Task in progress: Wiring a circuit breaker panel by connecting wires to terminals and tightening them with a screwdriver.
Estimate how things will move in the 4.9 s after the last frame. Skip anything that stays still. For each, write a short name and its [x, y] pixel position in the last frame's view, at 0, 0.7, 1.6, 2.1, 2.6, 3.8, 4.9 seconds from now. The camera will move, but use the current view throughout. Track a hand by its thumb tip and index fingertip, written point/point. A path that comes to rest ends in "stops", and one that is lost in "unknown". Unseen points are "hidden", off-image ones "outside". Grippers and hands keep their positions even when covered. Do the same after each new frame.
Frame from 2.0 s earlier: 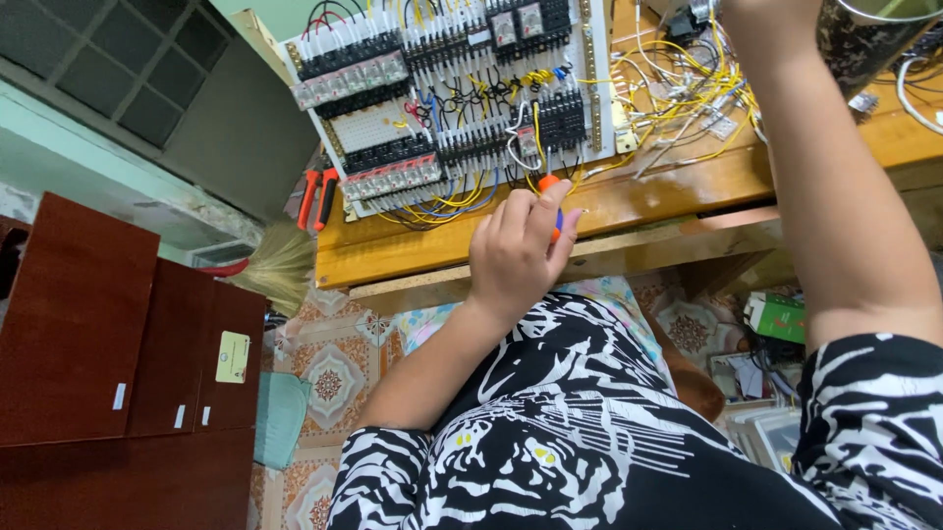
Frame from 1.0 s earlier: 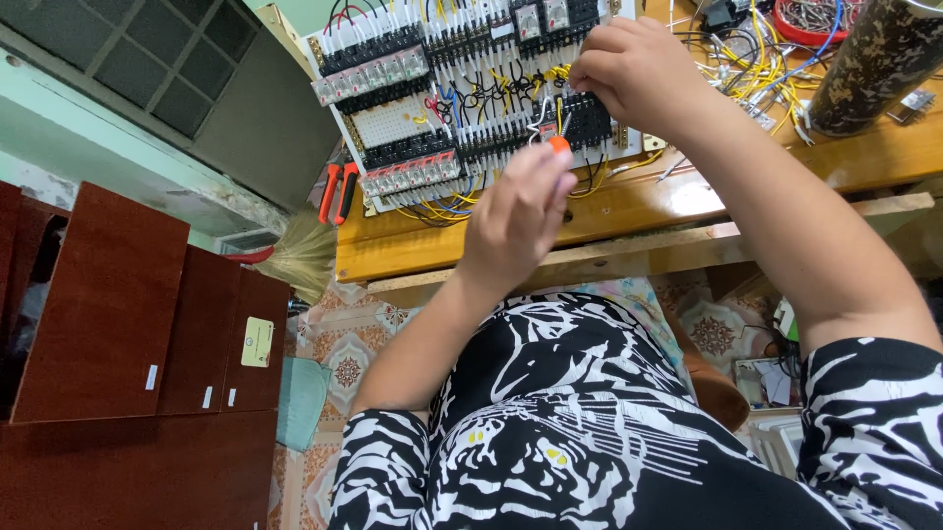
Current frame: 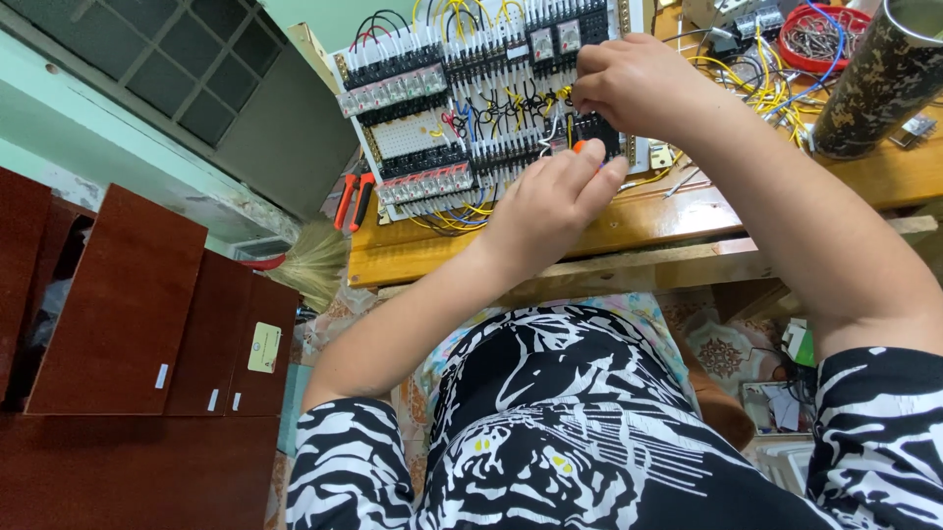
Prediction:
orange and blue screwdriver: [581, 149] hidden hidden hidden hidden [590, 237] [585, 335]
black wire with white end sleeves: hidden hidden [605, 70] [666, 55] [704, 26] [597, 73] [556, 88]
left hand: [591, 181]/[616, 165] [589, 169]/[616, 143] [609, 151]/[591, 109] [594, 170]/[603, 116] [593, 171]/[604, 134] [603, 275]/[589, 259] [596, 351]/[586, 327]
right hand: [590, 102]/[581, 106] [590, 102]/[581, 105] [610, 88]/[610, 88] [691, 58]/[660, 67] [688, 44]/[685, 44] [584, 102]/[587, 90] [580, 104]/[575, 92]

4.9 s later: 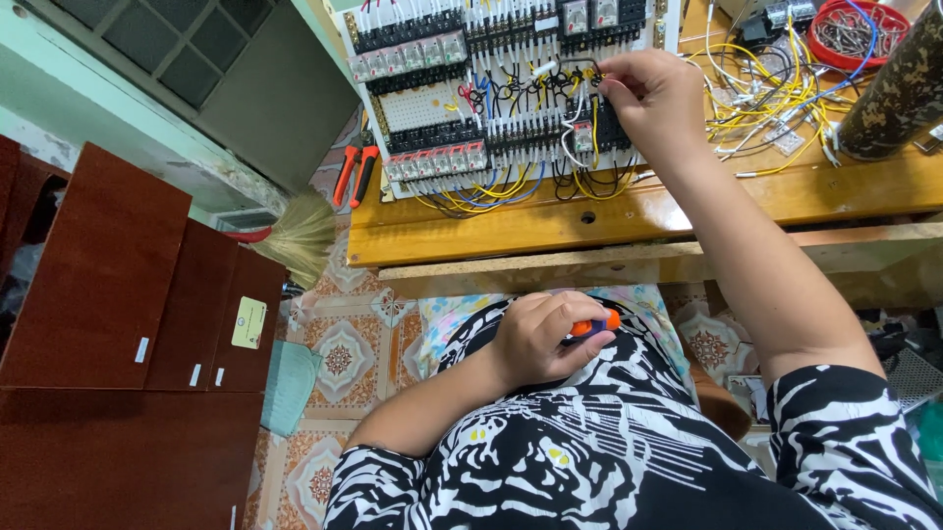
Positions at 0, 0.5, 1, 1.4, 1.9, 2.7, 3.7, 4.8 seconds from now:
black wire with white end sleeves: [581, 60] [607, 51] [605, 50] [572, 60] [567, 52] [569, 71] [571, 79] [643, 75]
right hand: [604, 79]/[600, 66] [612, 79]/[605, 74] [614, 81]/[607, 72] [601, 95]/[595, 87] [604, 92]/[598, 82] [605, 90]/[602, 85] [606, 87]/[604, 86] [650, 97]/[628, 55]

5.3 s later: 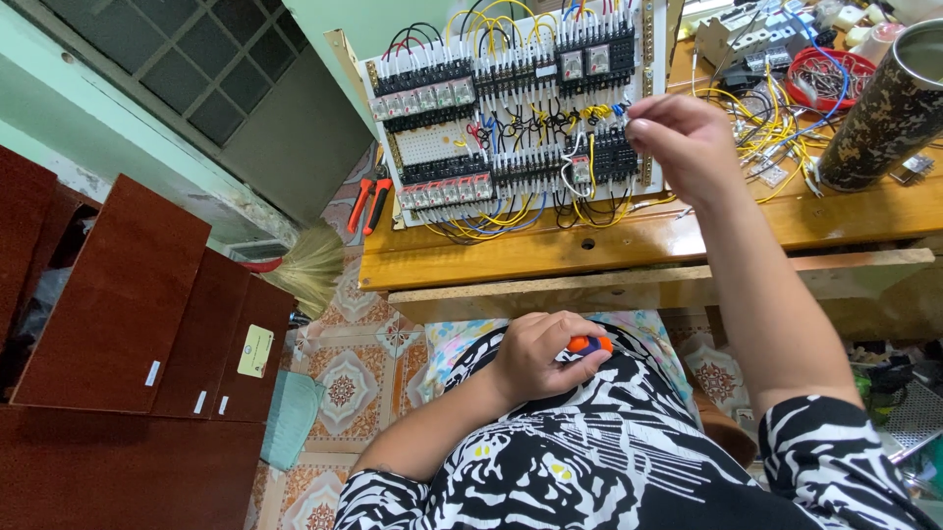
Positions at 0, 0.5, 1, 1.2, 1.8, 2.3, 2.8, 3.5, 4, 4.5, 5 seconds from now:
orange and blue screwdriver: [597, 344] [593, 345] [593, 341] [593, 342] [592, 344] [592, 342] [596, 242] [602, 264] [588, 169] [599, 166] [610, 162]
black wire with white end sleeves: [629, 118] [652, 64] [641, 107] [641, 95] [573, 99] [566, 112] [569, 94] [560, 118] [557, 114] stops
left hand: [603, 355]/[601, 338] [603, 354]/[599, 337] [600, 351]/[598, 333] [601, 352]/[599, 333] [604, 354]/[596, 334] [603, 354]/[596, 334] [603, 259]/[590, 233] [608, 281]/[594, 255] [597, 191]/[586, 167] [619, 198]/[645, 176] [620, 178]/[633, 160]
right hand: [634, 129]/[637, 116] [602, 124]/[603, 108] [600, 127]/[599, 121] [602, 131]/[597, 125] [597, 123]/[595, 118] [595, 125]/[596, 122] [598, 127]/[603, 123] [592, 129]/[598, 127] stops

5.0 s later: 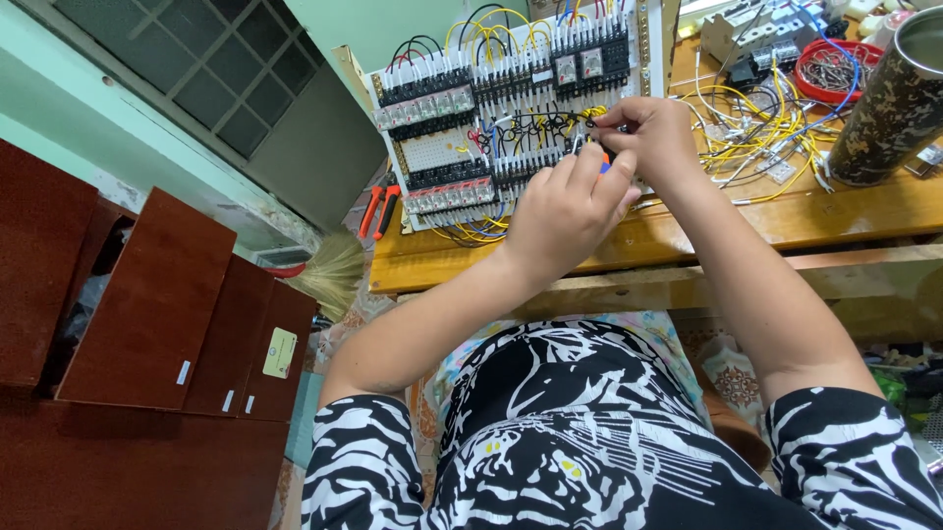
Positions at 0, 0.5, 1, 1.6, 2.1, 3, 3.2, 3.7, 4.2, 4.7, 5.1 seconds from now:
black wire with white end sleeves: [554, 113] [556, 115] [554, 114] [554, 116] [554, 118] [550, 118] [551, 116] [551, 117] [567, 116] [586, 95] [613, 97]
left hand: [613, 181]/[625, 162] [607, 187]/[642, 159] [612, 178]/[636, 153] [607, 168]/[618, 140] [612, 169]/[616, 144] [623, 176]/[642, 165] [625, 180]/[646, 166] [629, 186]/[645, 172] [619, 190]/[640, 175] [618, 202]/[619, 191] [620, 203]/[620, 190]
right hand: [598, 133]/[595, 127] [601, 134]/[596, 127] [603, 136]/[596, 127] [606, 137]/[594, 128] [606, 137]/[594, 129] [597, 132]/[596, 121] [597, 130]/[596, 120] [596, 130]/[595, 120] [594, 125]/[594, 120] [583, 100]/[588, 100] [587, 94]/[594, 96]

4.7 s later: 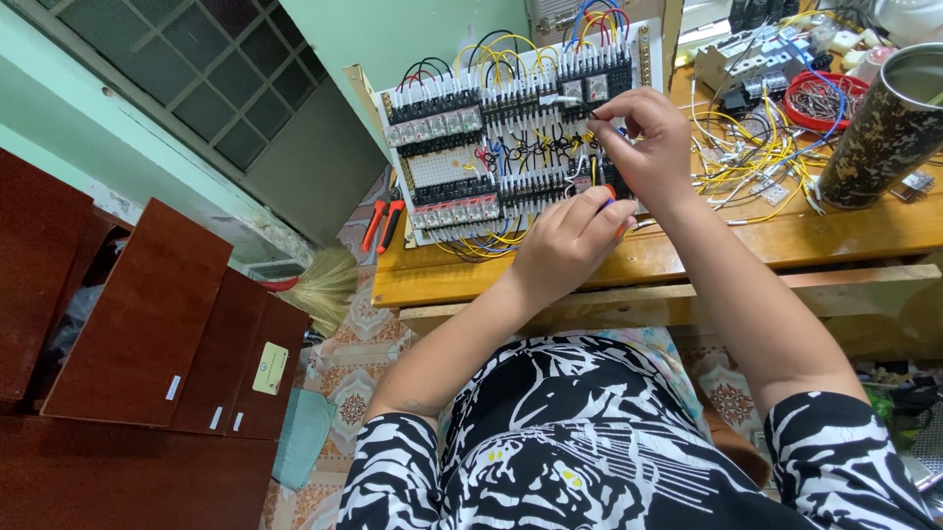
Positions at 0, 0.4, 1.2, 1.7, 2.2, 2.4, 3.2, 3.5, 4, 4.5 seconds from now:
orange and blue screwdriver: [607, 196] [607, 198] [551, 170] [553, 177] [556, 209] [532, 220] [517, 257] stops
black wire with white end sleeves: [594, 115] [621, 118] [633, 160] [616, 186] [614, 191] [611, 192] [619, 187] stops
left hand: [627, 217]/[628, 207] [628, 218]/[628, 206] [540, 177]/[530, 165] [515, 179]/[516, 171] [520, 206]/[520, 196] [501, 225]/[499, 214] [488, 247]/[483, 236] stops
right hand: [591, 120]/[595, 120] [596, 114]/[603, 116] [628, 181]/[625, 172] [609, 218]/[609, 206] [604, 215]/[604, 209] [600, 217]/[601, 210] [608, 212]/[611, 201] stops

